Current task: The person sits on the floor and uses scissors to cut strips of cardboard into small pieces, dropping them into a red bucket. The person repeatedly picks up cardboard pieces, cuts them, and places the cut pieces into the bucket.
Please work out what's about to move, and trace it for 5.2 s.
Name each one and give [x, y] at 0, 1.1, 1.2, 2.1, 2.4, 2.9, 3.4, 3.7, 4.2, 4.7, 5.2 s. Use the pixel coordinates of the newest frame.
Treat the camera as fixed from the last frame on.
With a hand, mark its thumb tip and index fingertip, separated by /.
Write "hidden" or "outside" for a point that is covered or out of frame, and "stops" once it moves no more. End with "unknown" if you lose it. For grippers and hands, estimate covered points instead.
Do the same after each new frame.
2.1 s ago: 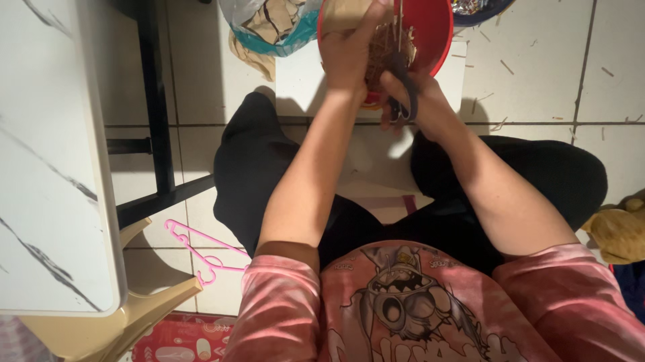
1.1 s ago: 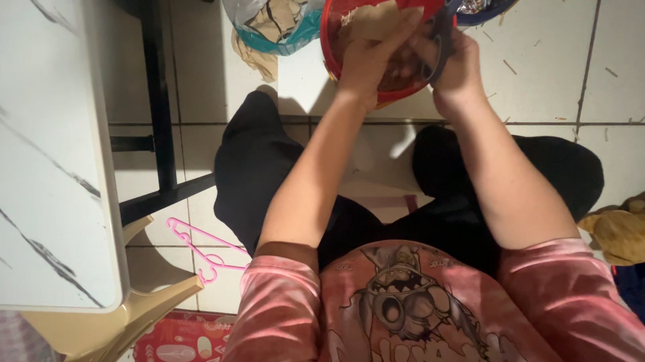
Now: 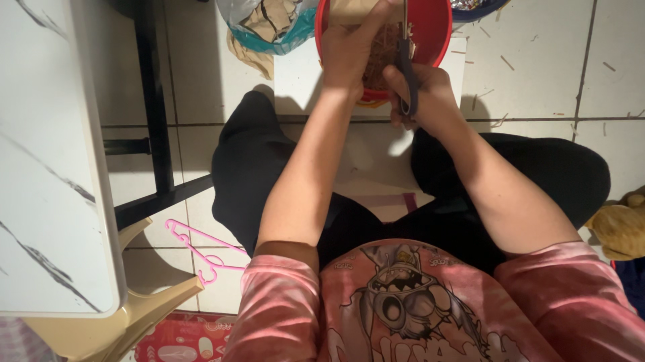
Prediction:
dark-handled scissors: [404, 52] [402, 53] [406, 50] [411, 57] [409, 52] [408, 51] [405, 54] [405, 51] [401, 52] [447, 18] [409, 56]
brown cardboard strip: [363, 10] [362, 10] [362, 10] [372, 8] [370, 8] [366, 7] [367, 8] [363, 8] [364, 8] [392, 6] [354, 7]
left hand: [381, 10]/[384, 13] [383, 10]/[385, 11] [384, 10]/[384, 6] [382, 7]/[387, 10] [382, 3]/[386, 6] [378, 9]/[382, 12] [382, 7]/[387, 11] [380, 7]/[383, 9] [383, 7]/[389, 11] [392, 21]/[396, 10] [373, 6]/[378, 7]
right hand: [386, 68]/[395, 94] [384, 72]/[395, 97] [390, 67]/[395, 89] [405, 63]/[394, 92] [399, 64]/[399, 95] [394, 66]/[396, 92] [391, 67]/[396, 94] [389, 68]/[395, 93] [387, 70]/[395, 98] [419, 24]/[423, 21] [398, 72]/[390, 92]

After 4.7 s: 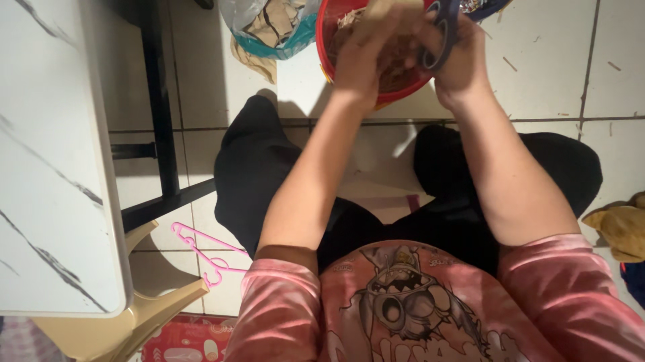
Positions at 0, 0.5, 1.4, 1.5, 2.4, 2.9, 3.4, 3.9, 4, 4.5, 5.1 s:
dark-handled scissors: [445, 18] [408, 56] [405, 58] [401, 56] [399, 57] [402, 53] [399, 55] [400, 53] [410, 48] [421, 43] [407, 50]
brown cardboard strip: [391, 6] [353, 8] [354, 10] [353, 10] [352, 11] [350, 11] [350, 12] [348, 11] [348, 12] [356, 12] [350, 10]
left hand: [391, 21]/[394, 10] [372, 6]/[377, 8] [374, 9]/[372, 5] [377, 9]/[376, 10] [379, 10]/[380, 13] [378, 8]/[380, 11] [380, 10]/[382, 12] [376, 7]/[379, 7] [379, 11]/[379, 6] [371, 10]/[377, 15] [375, 6]/[381, 7]
right hand: [418, 24]/[422, 21] [397, 72]/[389, 92] [391, 69]/[385, 94] [390, 69]/[386, 93] [387, 71]/[385, 97] [385, 70]/[394, 100] [384, 70]/[387, 98] [384, 72]/[392, 101] [391, 54]/[390, 85] [418, 44]/[394, 70] [391, 66]/[395, 90]

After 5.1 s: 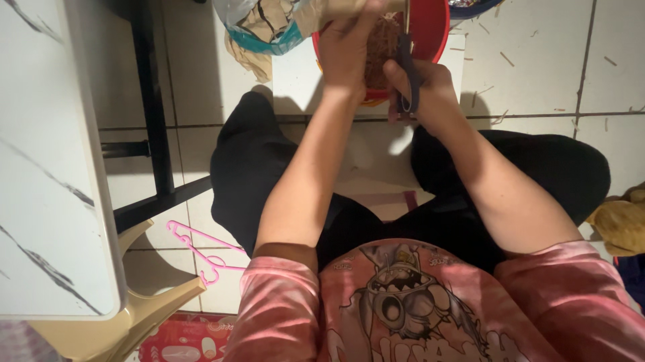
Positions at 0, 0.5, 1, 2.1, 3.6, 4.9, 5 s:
dark-handled scissors: [405, 48] [405, 48] [402, 53] [401, 52] [426, 31] [401, 56] [402, 54]
right hand: [389, 65]/[393, 89] [388, 66]/[397, 95] [387, 65]/[389, 92] [383, 70]/[391, 97] [412, 41]/[402, 63] [387, 68]/[383, 93] [388, 68]/[384, 92]

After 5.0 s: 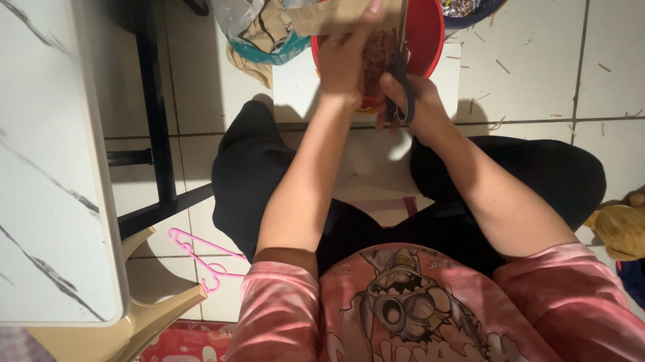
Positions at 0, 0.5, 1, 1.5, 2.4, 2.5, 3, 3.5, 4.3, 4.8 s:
dark-handled scissors: [400, 62] [401, 57] [398, 62] [398, 57] [395, 57] [397, 58] [391, 60] [400, 47] [403, 65] [403, 60]
brown cardboard strip: [343, 14] [344, 16] [345, 18] [338, 18] [338, 18] [339, 16] [340, 18] [331, 22] stops
right hand: [386, 76]/[383, 100] [384, 76]/[391, 103] [381, 76]/[385, 102] [382, 76]/[393, 104] [379, 75]/[390, 104] [382, 72]/[387, 99] [376, 77]/[379, 101] [392, 55]/[381, 88] [394, 79]/[384, 100] [389, 73]/[392, 103]

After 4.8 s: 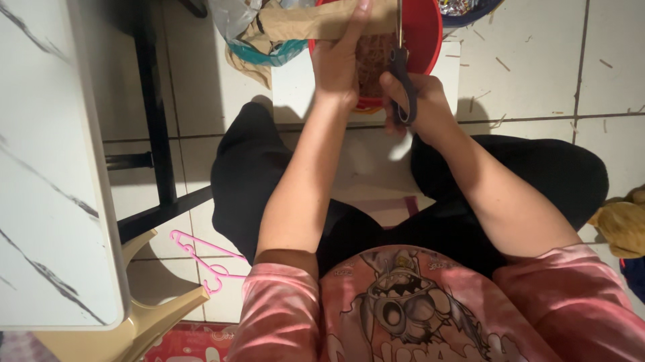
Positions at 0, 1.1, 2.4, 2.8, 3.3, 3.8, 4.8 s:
left hand: [362, 13]/[363, 8] [359, 14]/[357, 9] [367, 16]/[364, 17] [363, 14]/[360, 15] [362, 13]/[357, 11] [366, 14]/[368, 19] [367, 14]/[371, 24]
right hand: [385, 74]/[389, 103] [379, 77]/[390, 103] [376, 79]/[379, 108] [374, 80]/[386, 107] [378, 76]/[385, 105] [374, 80]/[381, 107] [373, 83]/[381, 107]

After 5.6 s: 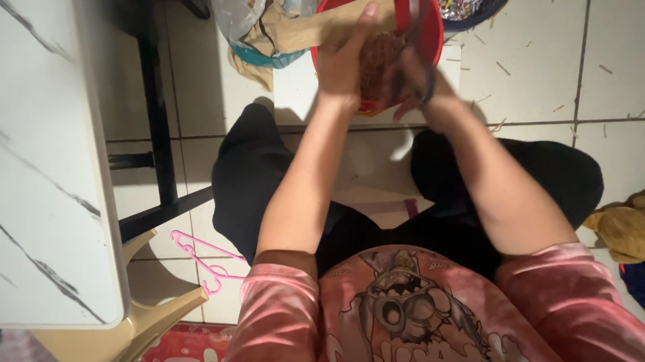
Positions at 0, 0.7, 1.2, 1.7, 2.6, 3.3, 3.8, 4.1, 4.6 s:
dark-handled scissors: [413, 50] [400, 58] [395, 66] [398, 58] [396, 60] [393, 62] [404, 52] [437, 28] [402, 62]
brown cardboard strip: [335, 25] [339, 20] [337, 21] [338, 22] [338, 21] [337, 24] [338, 25] [360, 29] [347, 20]
left hand: [368, 13]/[367, 25] [373, 13]/[374, 15] [373, 12]/[373, 20] [375, 12]/[376, 24] [377, 12]/[381, 31] [375, 15]/[378, 27] [377, 22]/[378, 27] [381, 29]/[385, 20] [372, 13]/[371, 12]
right hand: [410, 51]/[389, 76] [384, 77]/[390, 101] [381, 84]/[376, 99] [380, 78]/[389, 104] [379, 77]/[387, 103] [376, 80]/[382, 104] [385, 63]/[391, 83] [411, 37]/[413, 36] [388, 77]/[386, 97]

